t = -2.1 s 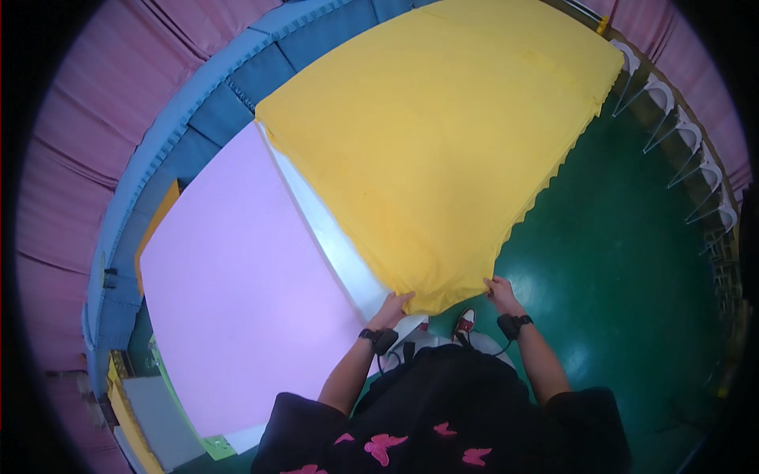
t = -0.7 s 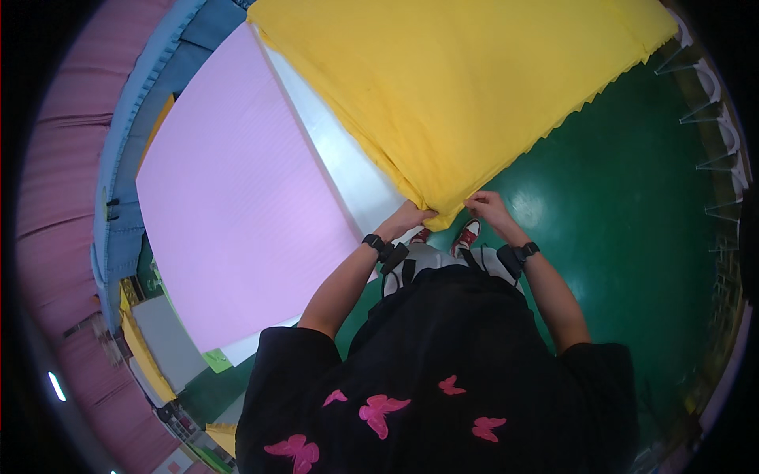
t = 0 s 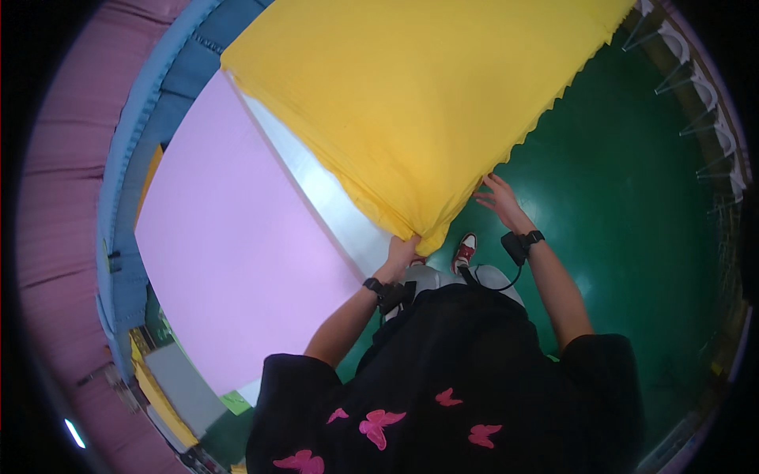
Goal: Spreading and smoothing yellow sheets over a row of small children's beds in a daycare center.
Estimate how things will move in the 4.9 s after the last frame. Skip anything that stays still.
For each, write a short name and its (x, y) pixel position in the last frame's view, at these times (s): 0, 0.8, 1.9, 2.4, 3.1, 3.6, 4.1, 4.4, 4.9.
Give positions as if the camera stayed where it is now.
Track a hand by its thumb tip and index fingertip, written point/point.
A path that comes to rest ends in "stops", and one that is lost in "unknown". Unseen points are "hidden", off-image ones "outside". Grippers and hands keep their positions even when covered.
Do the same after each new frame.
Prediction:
yellow ruffled sheet on mattress: (403, 89) (411, 85) (414, 75) (373, 67) (374, 65) (380, 60) (378, 64) (391, 68) (392, 76)
left hand: (420, 235)/(418, 228) (386, 248)/(388, 250) (330, 180)/(345, 173) (340, 201)/(347, 210) (370, 146)/(347, 155) (364, 146)/(363, 155) (369, 154)/(374, 147) (387, 162)/(402, 156) (348, 150)/(350, 152)
right hand: (489, 177)/(486, 172) (489, 191)/(490, 197) (458, 204)/(445, 169) (457, 207)/(432, 192) (460, 190)/(458, 183) (461, 194)/(459, 197) (455, 196)/(449, 196) (451, 196)/(440, 195) (438, 215)/(425, 218)

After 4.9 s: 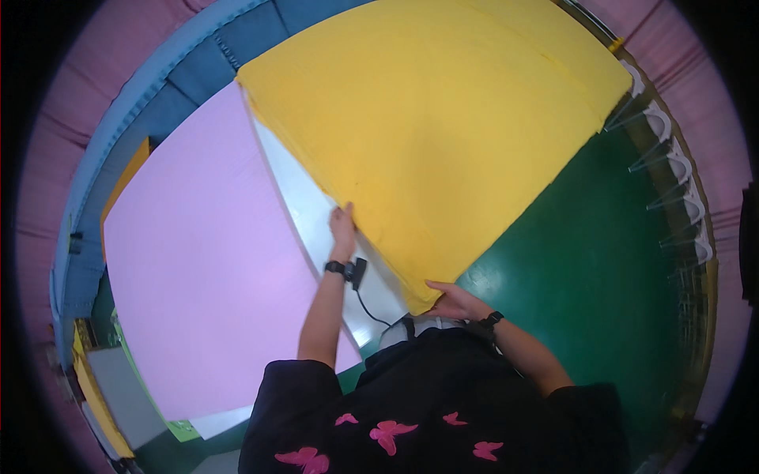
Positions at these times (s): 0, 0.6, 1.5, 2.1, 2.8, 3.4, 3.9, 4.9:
yellow ruffled sheet on mattress: (409, 142) (411, 141) (428, 132) (423, 121) (427, 127) (427, 133) (430, 135) (437, 141)
left hand: (350, 204)/(349, 206) (318, 170)/(334, 167) (329, 174)/(334, 181) (308, 175)/(313, 177) (322, 167)/(332, 170) (348, 211)/(358, 206) (363, 237)/(356, 227) (412, 274)/(415, 273)
right hand: (430, 282)/(415, 283) (428, 288)/(417, 293) (451, 285)/(438, 280) (470, 268)/(451, 263) (451, 291)/(442, 292) (467, 267)/(462, 274) stops

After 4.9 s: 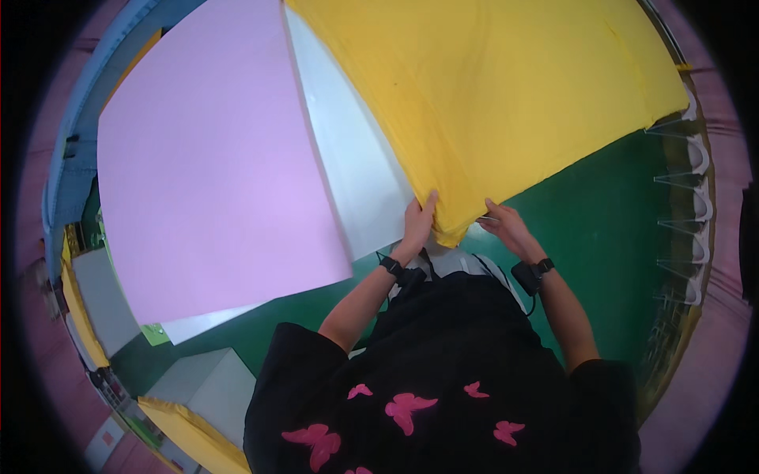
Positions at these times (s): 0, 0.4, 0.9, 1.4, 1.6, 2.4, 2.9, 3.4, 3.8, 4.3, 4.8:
yellow ruffled sheet on mattress: (486, 65) (503, 63) (500, 58) (480, 34) (480, 34) (480, 34) (469, 27) (468, 29) (457, 38) (452, 30) (454, 23)
pink foam mattress: (208, 148) (208, 148) (208, 148) (208, 148) (208, 148) (208, 148) (191, 167) (195, 123) stops
left hand: (432, 192)/(434, 191) (440, 220)/(438, 218) (433, 217)/(431, 212) (344, 288)/(349, 287) (296, 301)/(306, 297) (352, 270)/(344, 245) (341, 259)/(330, 237) (343, 42)/(336, 40) (306, 2)/(290, 7) outside (308, 10)/(309, 21)
right hand: (490, 200)/(481, 206) (501, 220)/(494, 226) (555, 235)/(548, 234) (542, 213)/(536, 214) (534, 214)/(528, 215) (481, 226)/(476, 229) (499, 190)/(494, 190) (525, 159)/(526, 154) (526, 176)/(533, 168) (531, 178)/(542, 170) (522, 172)/(533, 165)

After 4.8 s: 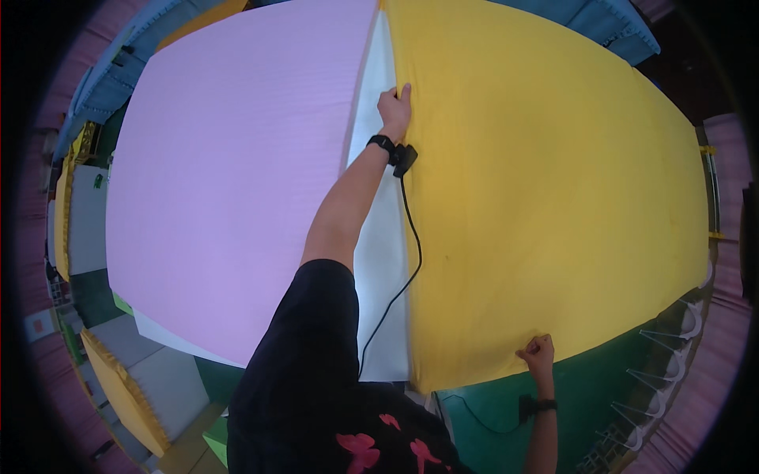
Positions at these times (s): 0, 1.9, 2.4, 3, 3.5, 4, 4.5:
yellow ruffled sheet on mattress: (540, 172) (632, 261) (640, 254) (664, 245) (674, 239) stops
left hand: (408, 87)/(403, 99) (544, 352)/(561, 334) (572, 340)/(583, 324) (657, 304)/(660, 297) (659, 305)/(664, 294) (657, 306)/(660, 299) (659, 293)/(656, 288)
right hand: (519, 354)/(531, 353) (572, 421)/(570, 418) (649, 322)/(645, 318) (637, 309)/(633, 310) (651, 311)/(645, 309) (637, 309)/(632, 311) (650, 318)/(648, 318)

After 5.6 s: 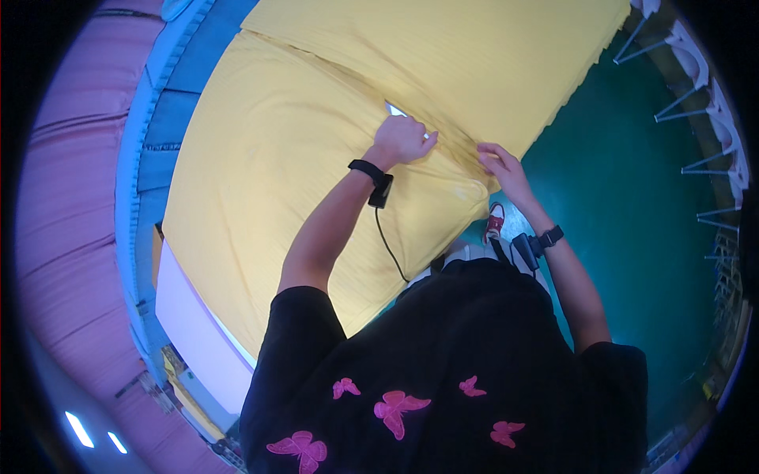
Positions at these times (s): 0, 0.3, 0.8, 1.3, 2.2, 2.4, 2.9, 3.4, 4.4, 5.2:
yellow ruffled sheet on mattress: (296, 172) (286, 169) (289, 186) (279, 202) (276, 208) (277, 204) (283, 199) (284, 202) (288, 226) (268, 155)
left hand: (436, 134)/(415, 141) (434, 137)/(418, 138) (421, 182)/(403, 193) (488, 215)/(483, 190) (506, 202)/(495, 201) (504, 203)/(493, 203) (505, 194)/(497, 195) (509, 186)/(500, 189) (443, 252)/(429, 226) (451, 381)/(451, 377)
right hand: (481, 159)/(478, 156) (448, 184)/(448, 170) (447, 148)/(438, 148) (425, 132)/(420, 143) (379, 112)/(380, 116) (377, 113)/(377, 115) (383, 109)/(383, 114) (416, 128)/(418, 113) (493, 172)/(505, 173) (490, 142)/(487, 149)

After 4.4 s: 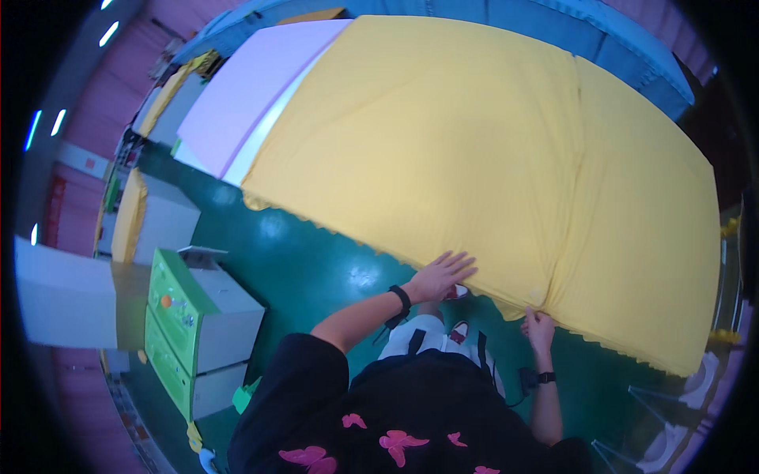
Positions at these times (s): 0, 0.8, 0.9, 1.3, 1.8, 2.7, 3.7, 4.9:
yellow ruffled sheet on mattress: (427, 148) (456, 109) (456, 109) (456, 109) (456, 109) (456, 109) (456, 109) hidden
pink foam mattress: (249, 89) (249, 89) (249, 89) (249, 89) (249, 89) (249, 89) (246, 113) (206, 114)
left hand: (456, 293)/(477, 273) (306, 347)/(308, 345) (302, 357)/(305, 357) (291, 375)/(295, 376) (248, 341)/(253, 343) (223, 319)/(228, 319) (279, 357)/(286, 358) (332, 451)/(336, 447)
right hand: (528, 310)/(528, 321) (540, 301)/(534, 301) (522, 307)/(516, 308) (361, 255)/(363, 259) (230, 192)/(233, 182) (243, 171)/(247, 170) (257, 178)/(262, 175) (246, 367)/(250, 365)

